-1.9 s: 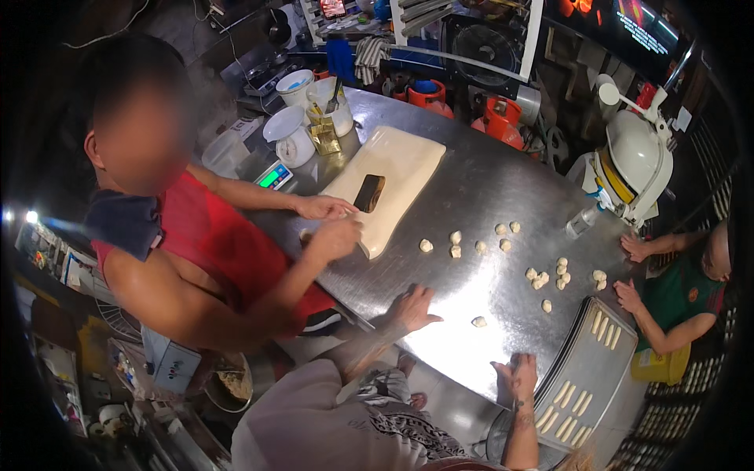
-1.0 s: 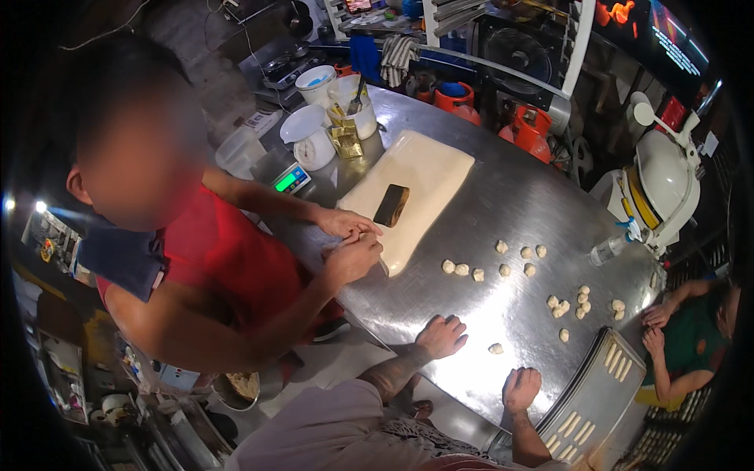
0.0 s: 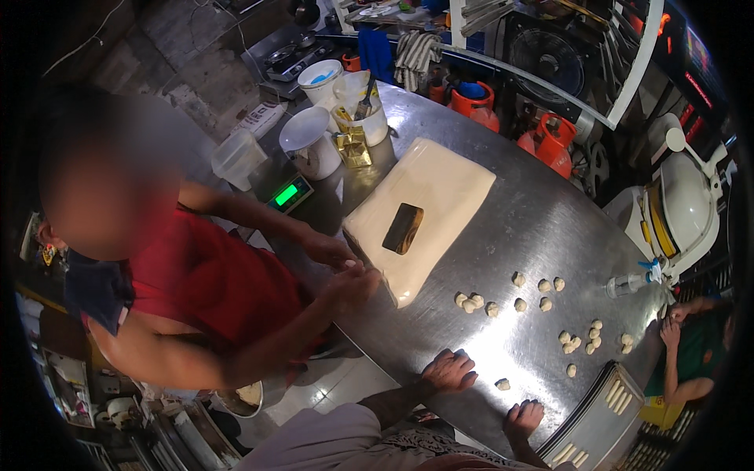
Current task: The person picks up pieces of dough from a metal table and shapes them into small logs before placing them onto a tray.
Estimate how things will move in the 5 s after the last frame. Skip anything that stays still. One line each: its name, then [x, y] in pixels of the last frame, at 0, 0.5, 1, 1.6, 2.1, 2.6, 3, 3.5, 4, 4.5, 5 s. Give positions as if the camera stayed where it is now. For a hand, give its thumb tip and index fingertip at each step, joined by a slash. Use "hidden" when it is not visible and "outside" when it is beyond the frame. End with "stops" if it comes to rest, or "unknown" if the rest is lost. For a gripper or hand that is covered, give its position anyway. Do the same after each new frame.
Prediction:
left hand: [474, 375]/[469, 366] [474, 374]/[471, 366] [473, 373]/[470, 366] [474, 374]/[470, 367] [473, 371]/[468, 365] [471, 362]/[466, 354] [462, 360]/[459, 348] [478, 363]/[471, 353] [482, 370]/[477, 364] [479, 384]/[474, 376] [489, 373]/[483, 367]
right hand: [515, 409]/[522, 407] [515, 409]/[523, 408] [515, 409]/[523, 407] [515, 409]/[522, 408] [516, 407]/[522, 405] [516, 396]/[522, 395] [505, 390]/[514, 390] [520, 400]/[526, 401] [520, 402]/[527, 401] [517, 406]/[524, 406] [526, 398]/[529, 401]

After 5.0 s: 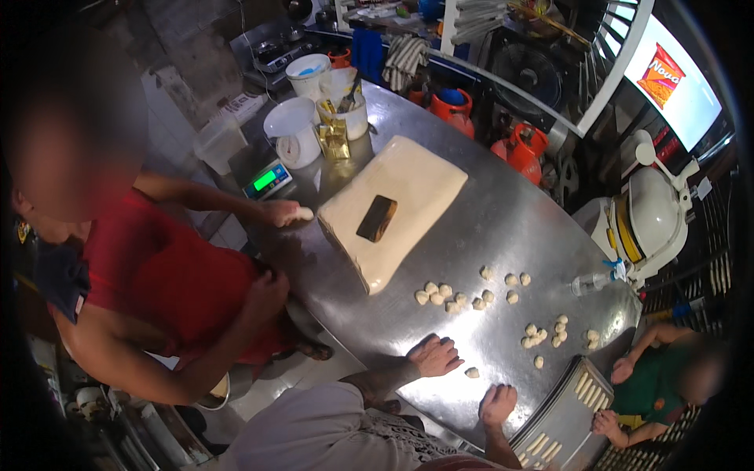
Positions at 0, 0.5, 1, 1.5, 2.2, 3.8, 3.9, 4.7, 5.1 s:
left hand: [456, 362]/[450, 357] [458, 353]/[452, 348] [463, 346]/[452, 341] [440, 359]/[439, 342] [448, 357]/[437, 345] [444, 369]/[434, 361] [443, 369]/[434, 362] [439, 360]/[432, 356] [438, 348]/[428, 344]
right hand: [493, 388]/[497, 391] [492, 379]/[496, 385] [496, 376]/[500, 382] [487, 394]/[502, 387] [480, 393]/[494, 388] [486, 412]/[499, 404] [487, 412]/[499, 404] [483, 404]/[497, 399] [488, 396]/[496, 397]

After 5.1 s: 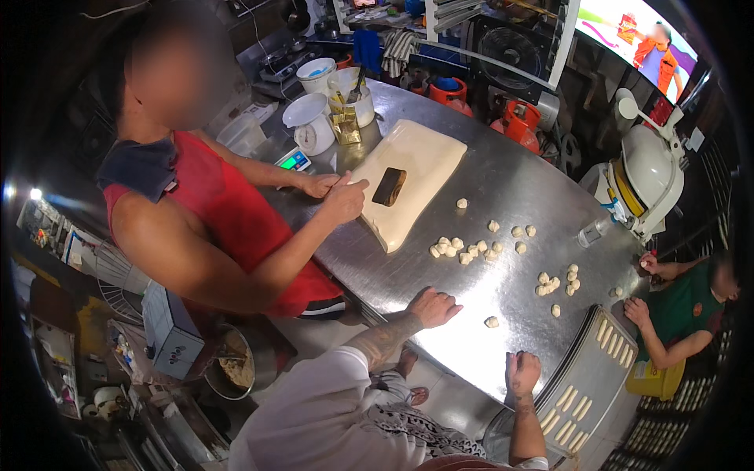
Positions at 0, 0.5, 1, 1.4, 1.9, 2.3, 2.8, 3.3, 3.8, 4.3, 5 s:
small dough piece: hidden hidden hidden hidden hidden hidden hidden hidden hidden [426, 319] [550, 396]
small dough piece: hidden hidden hidden hidden hidden hidden hidden [497, 390] [504, 380] [511, 369] [589, 416]
left hand: [457, 307]/[448, 305] [459, 310]/[452, 305] [458, 319]/[451, 313] [458, 316]/[450, 310] [459, 319]/[452, 314] [456, 310]/[448, 305] [454, 314]/[444, 306] [436, 337]/[449, 311] [462, 308]/[468, 281] [428, 330]/[428, 305] [563, 411]/[563, 397]
right hand: [512, 357]/[519, 358] [513, 357]/[521, 357] [510, 369]/[521, 362] [511, 371]/[520, 363] [510, 366]/[521, 362] [507, 357]/[517, 357] [499, 357]/[511, 355] [487, 386]/[516, 371] [507, 346]/[534, 338] [517, 381]/[536, 371] [590, 417]/[594, 415]

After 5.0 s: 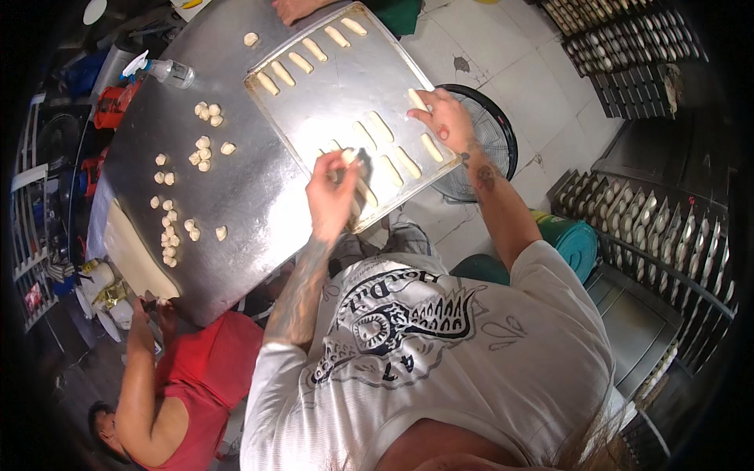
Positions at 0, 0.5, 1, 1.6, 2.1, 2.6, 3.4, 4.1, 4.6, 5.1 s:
small dough piece: [350, 155] [379, 141] [418, 107] stops
small dough piece: [220, 233] [220, 233] [224, 233] [215, 236] [208, 237] [207, 236] [243, 248] [237, 230] [234, 216] [260, 212]
small dough piece: hidden hidden hidden [203, 239] [214, 238] [211, 236] [247, 247] [235, 238] [227, 233] [213, 263]
left hand: [354, 167]/[338, 156] [382, 137]/[375, 133] [210, 247]/[216, 231] [207, 239]/[195, 235] [220, 241]/[206, 232] [209, 231]/[214, 222] [244, 245]/[249, 240] [225, 230]/[215, 221] [230, 236]/[226, 229] [218, 260]/[211, 255]
right hand: [412, 107]/[420, 93] [422, 107]/[426, 96] [241, 241]/[228, 219] [204, 231]/[200, 221] [213, 246]/[208, 232] [209, 238]/[203, 227] [247, 245]/[246, 237] [209, 237]/[209, 228] [238, 223]/[235, 213] [263, 214]/[267, 208]

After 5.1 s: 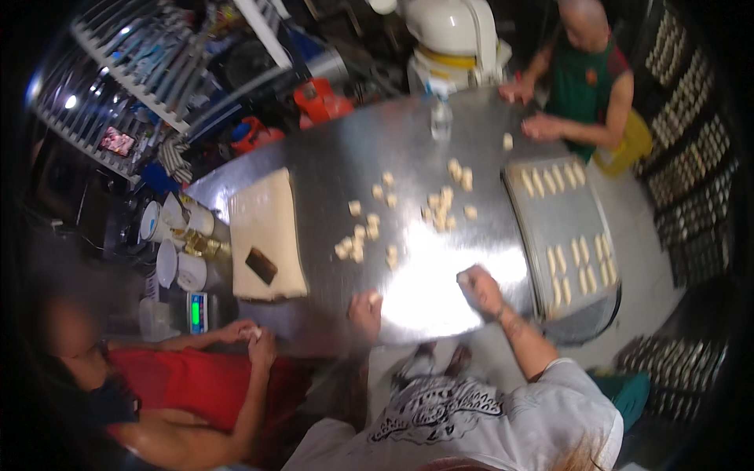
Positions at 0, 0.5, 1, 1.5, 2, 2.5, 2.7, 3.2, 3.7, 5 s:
small dough piece: [464, 278] [485, 288] hidden hidden hidden hidden hidden hidden hidden hidden
small dough piece: [373, 299] [369, 317] hidden hidden hidden hidden hidden hidden hidden hidden
left hand: [381, 299]/[376, 291] [379, 313]/[366, 311] [394, 296]/[380, 297] [392, 284]/[378, 288] [385, 274]/[377, 283] [382, 295]/[374, 294] [376, 302]/[364, 293] [377, 290]/[368, 295] [383, 300]/[375, 302] [392, 303]/[381, 284]
right hand: [467, 280]/[467, 279] [486, 293]/[485, 284] [460, 282]/[465, 276] [456, 274]/[465, 270] [457, 258]/[466, 260] [464, 269]/[471, 258] [467, 280]/[473, 262] [466, 278]/[473, 264] [462, 286]/[473, 273] [463, 297]/[478, 270]

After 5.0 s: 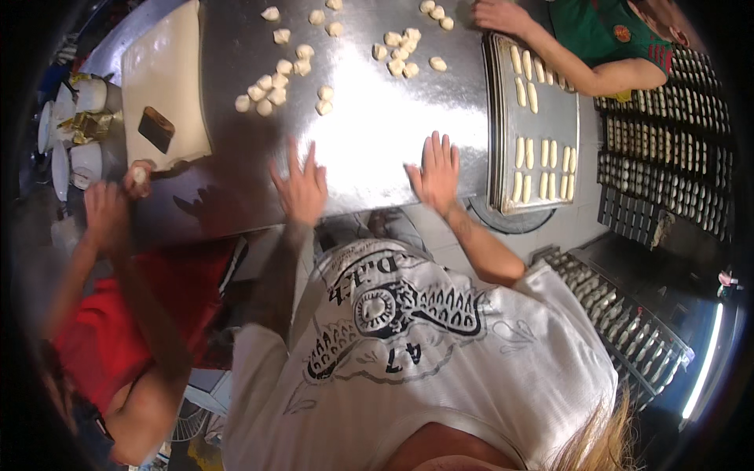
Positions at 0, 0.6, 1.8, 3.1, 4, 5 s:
small dough piece: hidden [456, 156] hidden [533, 148] stops
small dough piece: hidden [310, 180] [561, 151] [544, 142] stops
left hand: [319, 159]/[307, 135] [304, 190]/[274, 176] [491, 132]/[487, 129] [326, 142]/[318, 135] [338, 149]/[322, 146] [336, 142]/[322, 142]
right hand: [408, 160]/[432, 132] [452, 169]/[472, 146] [521, 130]/[524, 124] [413, 147]/[413, 137] [397, 138]/[407, 139] [395, 137]/[404, 137]

